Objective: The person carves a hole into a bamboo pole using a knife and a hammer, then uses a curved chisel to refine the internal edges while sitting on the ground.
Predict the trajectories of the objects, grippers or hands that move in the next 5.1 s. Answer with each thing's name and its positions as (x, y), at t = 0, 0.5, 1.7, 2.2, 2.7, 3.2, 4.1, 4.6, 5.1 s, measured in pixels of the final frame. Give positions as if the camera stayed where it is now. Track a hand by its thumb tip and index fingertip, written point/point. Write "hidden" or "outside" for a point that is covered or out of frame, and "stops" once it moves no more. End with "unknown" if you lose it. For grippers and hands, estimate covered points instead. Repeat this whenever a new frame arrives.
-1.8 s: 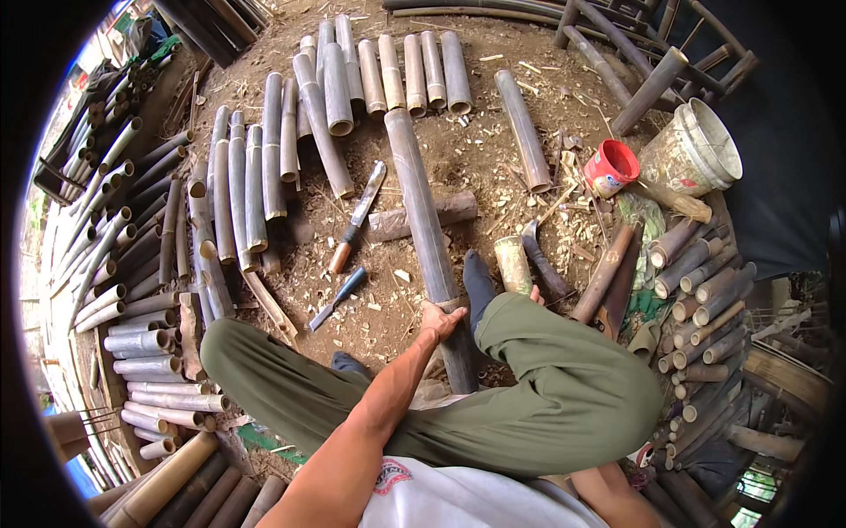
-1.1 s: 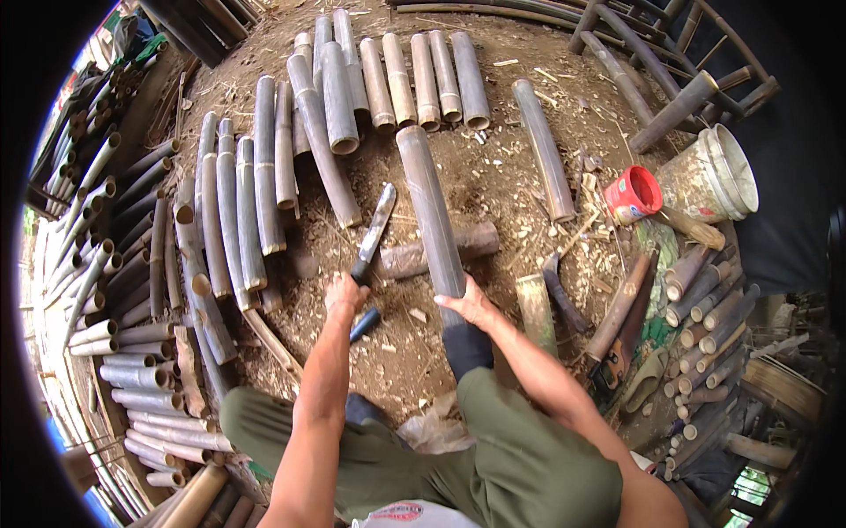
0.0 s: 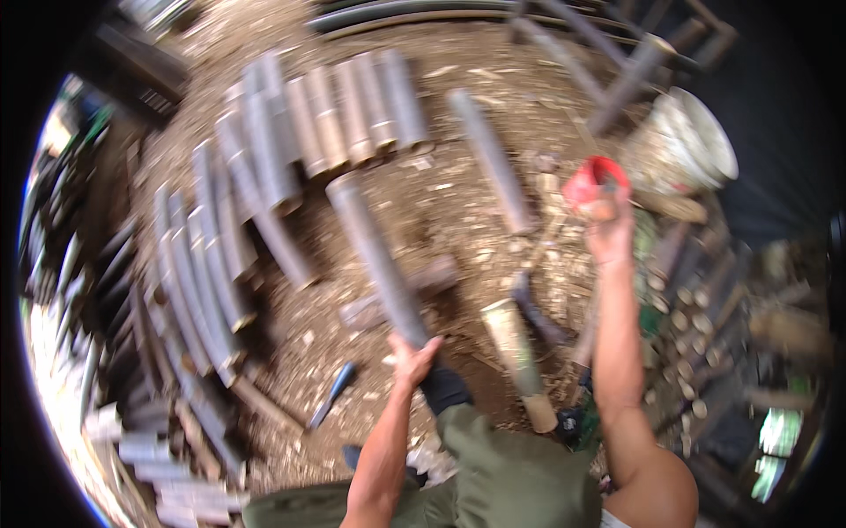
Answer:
machete with wooden handle: (608, 198) (525, 247) (487, 294) (486, 295) (457, 301) stops
short gray-brown bamboo tube: (211, 284) (211, 284) (212, 301) (209, 304) (182, 369) (236, 300) (305, 334) (265, 312) (204, 297)
left hand: (440, 337)/(402, 327) (449, 345)/(413, 340) (219, 365)/(246, 360) (272, 364)/(257, 374) (176, 415)/(198, 413) (345, 437)/(344, 393) (272, 318)/(298, 280) (289, 316)/(270, 322) (243, 319)/(213, 308)
right hand: (621, 189)/(609, 194) (505, 288)/(513, 285) (487, 340)/(498, 315) (487, 340)/(496, 317) (456, 338)/(464, 303) (297, 393)/(281, 340) (406, 436)/(391, 411) (440, 375)/(439, 330) (493, 386)/(494, 354)

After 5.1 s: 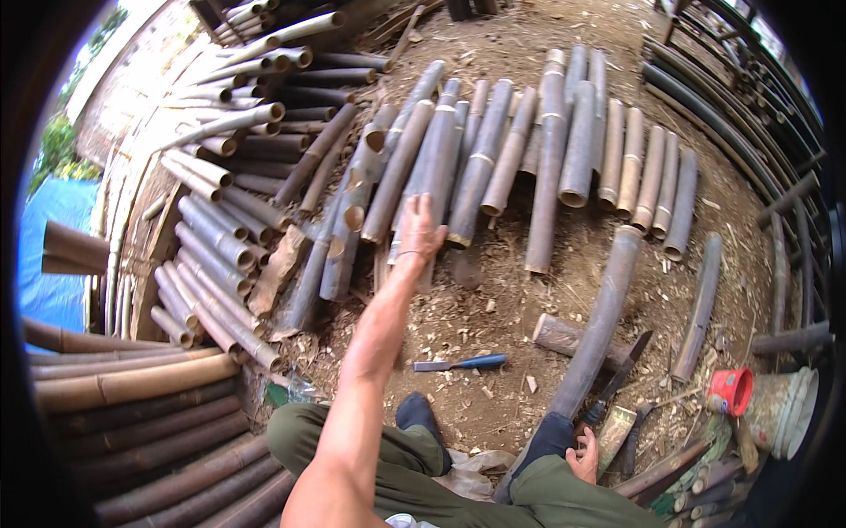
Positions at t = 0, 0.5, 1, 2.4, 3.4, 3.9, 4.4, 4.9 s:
machete with wooden handle: (619, 378) (619, 378) (619, 378) (619, 378) (620, 394) (666, 391) (627, 415) (659, 408)
short gray-brown bamboo tube: (428, 178) (432, 202) stops
bamboo pole with carved holes: (353, 214) (332, 223) (310, 208) (631, 307) (660, 349) (628, 361) (639, 366) (587, 368)
left hand: (442, 228)/(424, 193) (334, 288)/(324, 306) (282, 265)/(264, 273) (612, 284)/(579, 237) (598, 383)/(564, 307) (616, 421)/(585, 332) (627, 430)/(601, 341) (590, 388)/(574, 331)
right hand: (567, 451)/(587, 430) (571, 454)/(589, 432) (569, 456)/(587, 435) (516, 412)/(539, 363) (599, 420)/(607, 412) (644, 419)/(651, 402) (649, 423)/(657, 420) (675, 418)/(679, 412)

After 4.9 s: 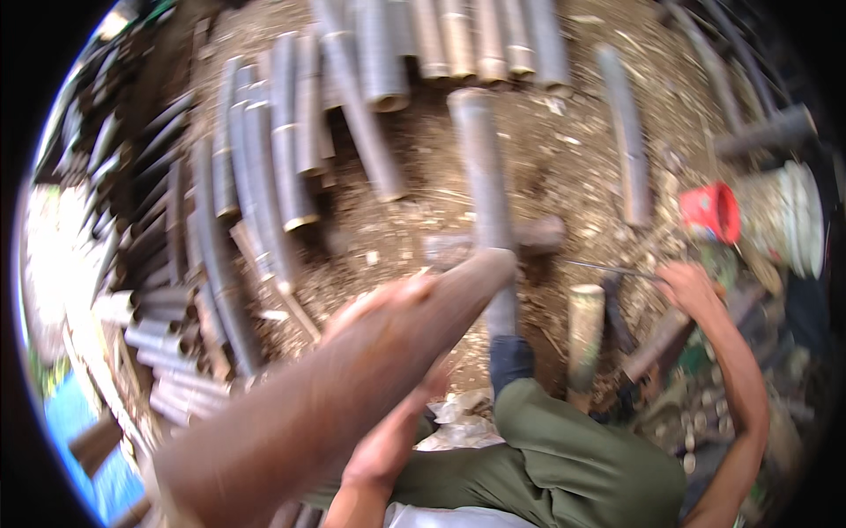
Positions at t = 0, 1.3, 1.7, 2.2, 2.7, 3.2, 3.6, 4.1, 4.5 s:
machete with wooden handle: (625, 272) (342, 163) (419, 217) (420, 242) stops
green bamboo mallet: (584, 337) (574, 332) (555, 325) (668, 265) (678, 209) (617, 202) (565, 161) (675, 140) (653, 145)
bamboo pole with carved holes: (350, 376) (223, 233) stops
left hand: (450, 344)/(380, 290) (369, 224)/(361, 219) (393, 233)/(368, 241) (400, 252)/(364, 251) (401, 254)/(365, 255) (399, 257)/(364, 258) (399, 254)/(367, 255) (402, 255)/(374, 253) (406, 258)/(375, 254)
right hand: (649, 280)/(651, 271) (556, 382)/(592, 352) (554, 382)/(583, 333) (629, 348)/(646, 300) (646, 322)/(650, 252) (602, 315)/(627, 216) (581, 248)/(603, 163) (630, 188)/(677, 128) (605, 228)/(654, 156)

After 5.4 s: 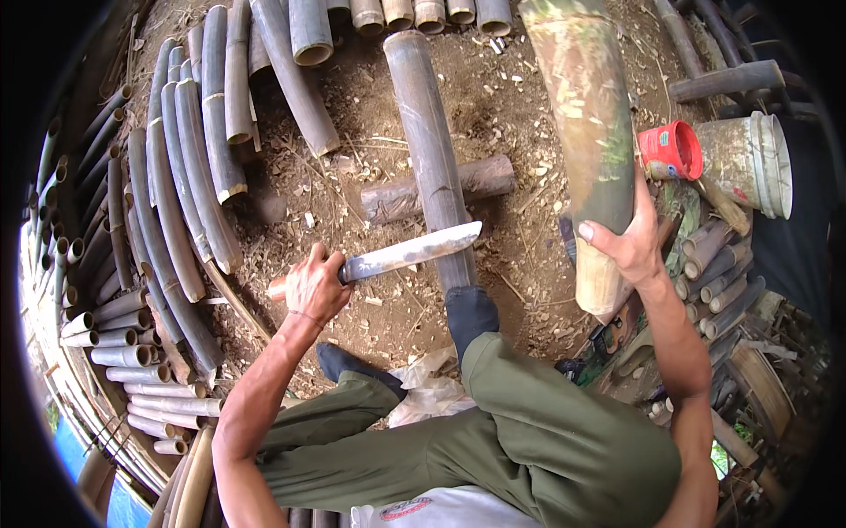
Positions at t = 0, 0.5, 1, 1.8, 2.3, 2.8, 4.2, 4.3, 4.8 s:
machete with wooden handle: (383, 259) (383, 259) (383, 252) (377, 244) (384, 237) (382, 232) (368, 191) (370, 189) (369, 203)
green bamboo mallet: (591, 145) (569, 148) (499, 261) (520, 262) (495, 377) (528, 242) (504, 139) (547, 125) (492, 179)
left hand: (351, 277)/(337, 266) (345, 279)/(336, 268) (340, 263)/(331, 258) (338, 264)/(333, 256) (338, 252)/(333, 244) (351, 251)/(334, 236) (340, 206)/(311, 209) (342, 205)/(313, 209) (344, 213)/(319, 212)
right hand: (587, 227)/(606, 151) (575, 242)/(590, 154) (542, 252)/(506, 228) (552, 297)/(517, 259) (533, 306)/(504, 303) (567, 271)/(542, 218) (537, 208)/(554, 122) (531, 207)/(563, 124) (536, 222)/(528, 139)

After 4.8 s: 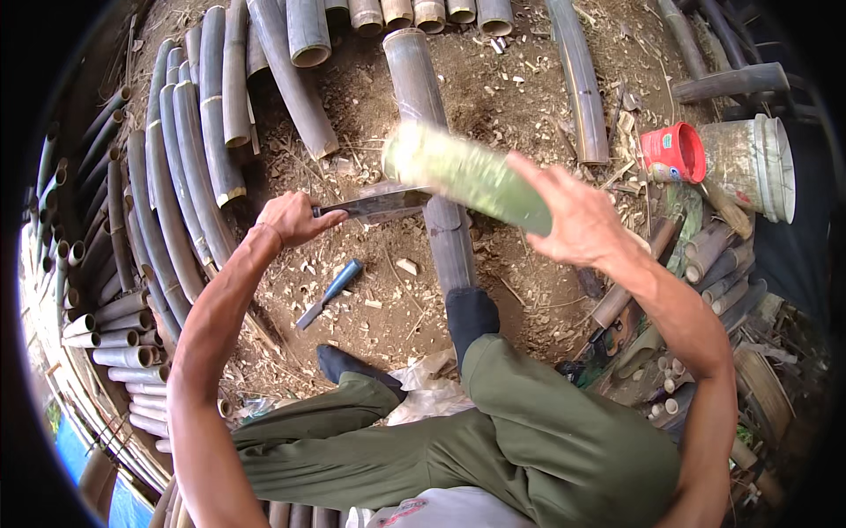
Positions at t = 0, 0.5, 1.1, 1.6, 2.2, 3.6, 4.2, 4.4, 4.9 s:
machete with wooden handle: (366, 205) (380, 278) (369, 232) (271, 160) (296, 171) stops
green bamboo mallet: (489, 182) (558, 128) (517, 254) (496, 209) stops
curved carving knife with dark handle: (588, 280) hidden hidden (574, 239) (536, 223) (490, 222) (415, 187) (421, 198) (444, 173)
oval bamboo chip: hidden (465, 244) (482, 212) stops
left hand: (341, 215)/(316, 214) (341, 277)/(329, 251) (339, 246)/(324, 242) (289, 187)/(269, 199) (482, 262)/(530, 271) (489, 264)/(494, 254) (390, 229)/(385, 219) (402, 249)/(391, 239) (416, 201)/(415, 194)
right hand: (535, 224)/(526, 139) (552, 204)/(586, 113) (560, 262)/(524, 217) (563, 261)/(582, 240) (539, 250)/(524, 224) (476, 233)/(488, 232) (439, 202)/(421, 209) (434, 210)/(418, 222) (455, 205)/(433, 203)

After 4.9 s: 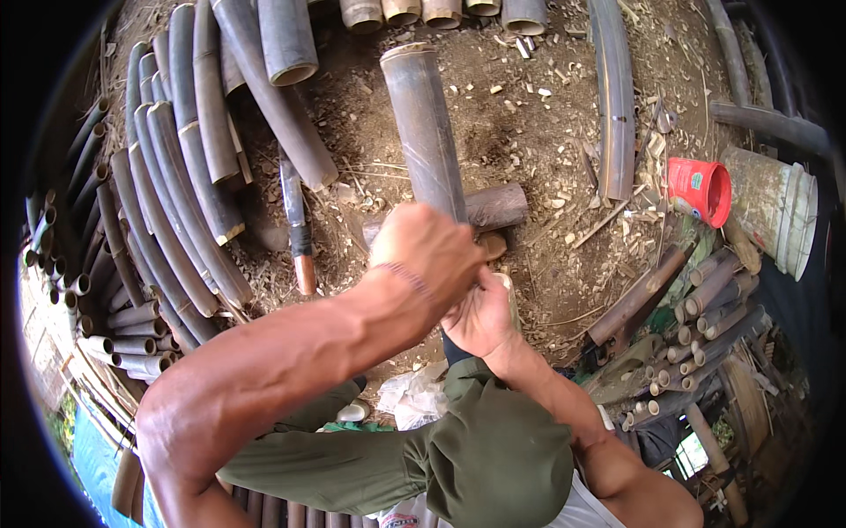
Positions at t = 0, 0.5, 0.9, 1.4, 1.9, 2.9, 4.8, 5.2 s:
curved carving knife with dark handle: (456, 268) (482, 303) (431, 323) (423, 310) (424, 243) (509, 216) (531, 241) (489, 285)
left hand: (427, 279)/(426, 269) (471, 361)/(454, 318) (398, 350)/(399, 329) (428, 336)/(418, 325) (435, 261)/(418, 260) (453, 250)/(467, 258) (460, 255)/(485, 268) (508, 368)/(494, 314)
right hand: (466, 259)/(444, 259) (470, 295)/(460, 306) (442, 307)/(429, 309) (423, 299)/(423, 303) (469, 254)/(449, 251) (481, 266)/(490, 264) (498, 272)/(499, 262) (486, 298)/(492, 301)

